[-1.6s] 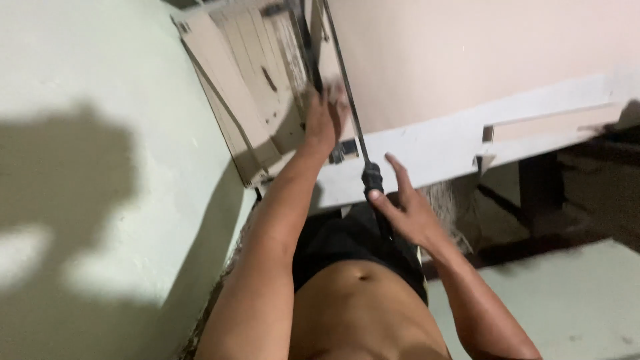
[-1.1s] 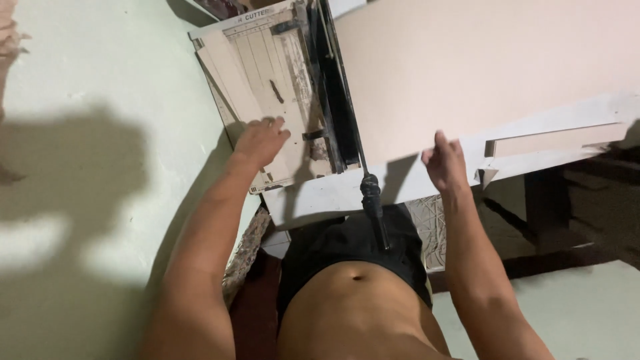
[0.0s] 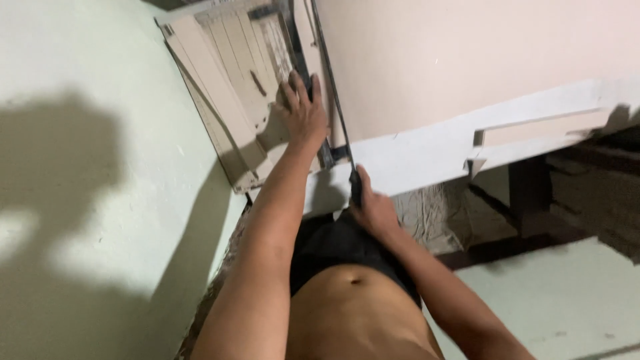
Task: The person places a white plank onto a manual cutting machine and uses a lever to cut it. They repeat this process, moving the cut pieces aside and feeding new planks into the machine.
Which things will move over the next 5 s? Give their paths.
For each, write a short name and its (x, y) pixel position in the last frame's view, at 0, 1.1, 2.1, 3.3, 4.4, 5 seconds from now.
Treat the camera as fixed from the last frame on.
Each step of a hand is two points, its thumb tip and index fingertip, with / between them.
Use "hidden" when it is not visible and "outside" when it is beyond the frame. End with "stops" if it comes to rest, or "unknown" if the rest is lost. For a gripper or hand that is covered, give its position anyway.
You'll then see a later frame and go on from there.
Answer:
large beige sheet: (485, 52) (494, 51) (502, 57) (489, 33) (516, 56) (513, 72)
beige cut strip: hidden hidden (318, 72) (300, 97) (227, 94) (227, 94)
left hand: (325, 131)/(315, 79) (336, 128)/(316, 77) (325, 129)/(315, 77) (325, 153)/(327, 154) (312, 126)/(298, 91) (312, 130)/(298, 96)
right hand: (353, 202)/(362, 165) (402, 125)/(403, 128) (352, 193)/(360, 165) (356, 142)/(353, 116) (426, 137)/(432, 137) (437, 158)/(442, 158)

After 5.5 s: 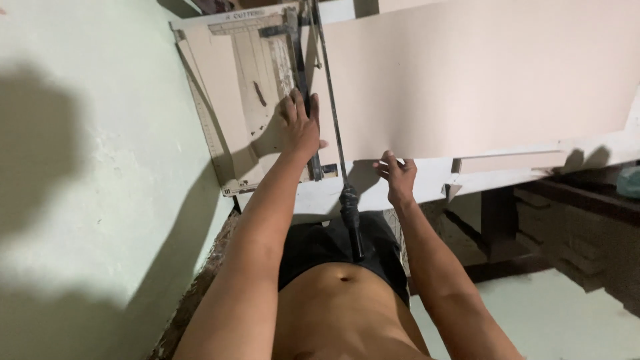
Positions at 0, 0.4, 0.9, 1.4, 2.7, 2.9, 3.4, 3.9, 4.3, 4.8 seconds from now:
cutter lever with black handle: (344, 177) (343, 177) (345, 176) (345, 176) (341, 164) (338, 163) (346, 177) stops
large beige sheet: (475, 80) (472, 88) (472, 88) (480, 81) (472, 89) (472, 89) (472, 89) (467, 91) (468, 82) (468, 82)
beige cut strip: hidden hidden (323, 88) (230, 102) (216, 93) (216, 93) (216, 93) hidden hidden hidden
beige cut strip: hidden hidden hidden hidden hidden (319, 85) (270, 98) (229, 98) stops
left hand: (325, 144)/(315, 97) (314, 143)/(313, 96) (318, 139)/(327, 112) (259, 146)/(261, 132) (315, 138)/(314, 90) (314, 138)/(313, 89) (299, 151)/(293, 159) (324, 138)/(317, 97) (318, 139)/(314, 89) (330, 128)/(327, 109)
right hand: (387, 152)/(388, 153) (331, 221)/(355, 181) (343, 220)/(365, 185) (411, 153)/(415, 161) (340, 209)/(348, 178) (338, 206)/(348, 176) (408, 142)/(407, 152) (381, 154)/(382, 156) (338, 206)/(355, 171) (349, 207)/(361, 183)

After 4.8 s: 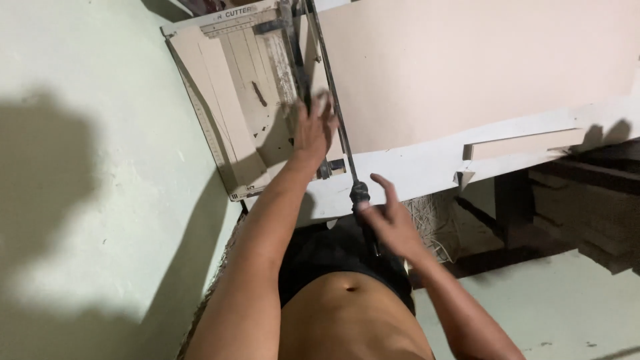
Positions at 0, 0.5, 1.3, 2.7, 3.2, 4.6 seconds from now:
large beige sheet: (480, 68) (486, 56) (481, 92) (476, 75) (475, 87) (460, 85)
beige cut strip: (323, 82) (225, 106) (219, 102) (220, 103) hidden hidden
beige cut strip: hidden hidden hidden (316, 95) (219, 105) (219, 105)
left hand: (332, 125)/(328, 105) (267, 140)/(251, 106) (247, 111)/(213, 74) (330, 145)/(326, 147) (290, 134)/(295, 116) (318, 136)/(317, 83)
right hand: (357, 206)/(369, 180) (421, 132)/(424, 143) (410, 168)/(411, 172) (384, 166)/(388, 163) (407, 149)/(412, 149) (348, 207)/(358, 174)

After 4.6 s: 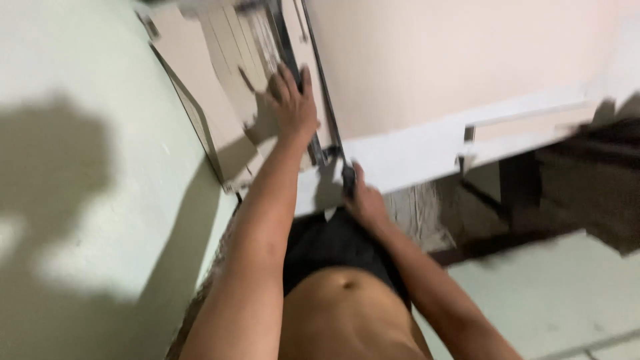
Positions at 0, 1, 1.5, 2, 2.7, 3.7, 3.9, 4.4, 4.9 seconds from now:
large beige sheet: (460, 55) (472, 42) (445, 54) (452, 40) (452, 40) (452, 40) (452, 40) (452, 40) (428, 49)
beige cut strip: (312, 70) (205, 94) (200, 89) (200, 89) (200, 89) hidden hidden hidden hidden
beige cut strip: hidden hidden hidden hidden (287, 78) (205, 76) (205, 76) (205, 76) hidden
beige cut strip: hidden hidden hidden hidden hidden hidden (313, 60) (291, 82) (200, 81)
left hand: (311, 119)/(306, 61) (248, 127)/(242, 120) (321, 120)/(308, 77) (318, 123)/(302, 75) (320, 138)/(315, 145) (317, 118)/(304, 66) (315, 121)/(304, 65) (312, 147)/(310, 149) (287, 114)/(291, 97)
right hand: (344, 191)/(354, 157) (415, 111)/(419, 116) (391, 130)/(393, 132) (334, 205)/(360, 153) (393, 122)/(406, 121) (334, 193)/(358, 151) (347, 185)/(350, 153) (403, 123)/(415, 124) (394, 127)/(399, 132)

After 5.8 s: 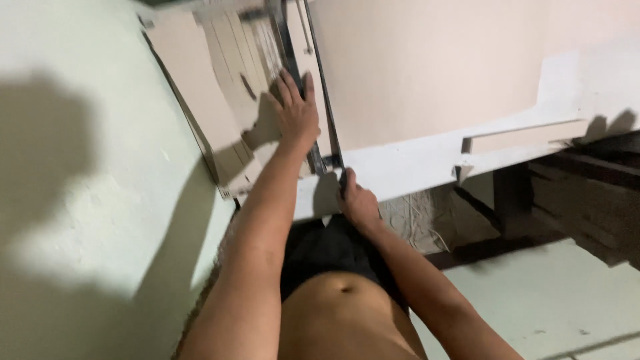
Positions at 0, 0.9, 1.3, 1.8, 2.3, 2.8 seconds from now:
cutter lever with black handle: (340, 156) (344, 164) (344, 164) (344, 164) (337, 151) (347, 174)
large beige sheet: (428, 65) (428, 65) (425, 89) (426, 63) stops
beige cut strip: (313, 72) (244, 85) (198, 91) stops
left hand: (309, 123)/(302, 67) (278, 157)/(275, 163) (276, 139)/(282, 129) (317, 131)/(303, 78) (314, 130)/(303, 77) (311, 124)/(314, 94)
right hand: (336, 187)/(345, 164) (411, 126)/(429, 131) (401, 153)/(405, 153) (379, 136)/(376, 148) (343, 199)/(353, 166) (347, 227)/(368, 179)

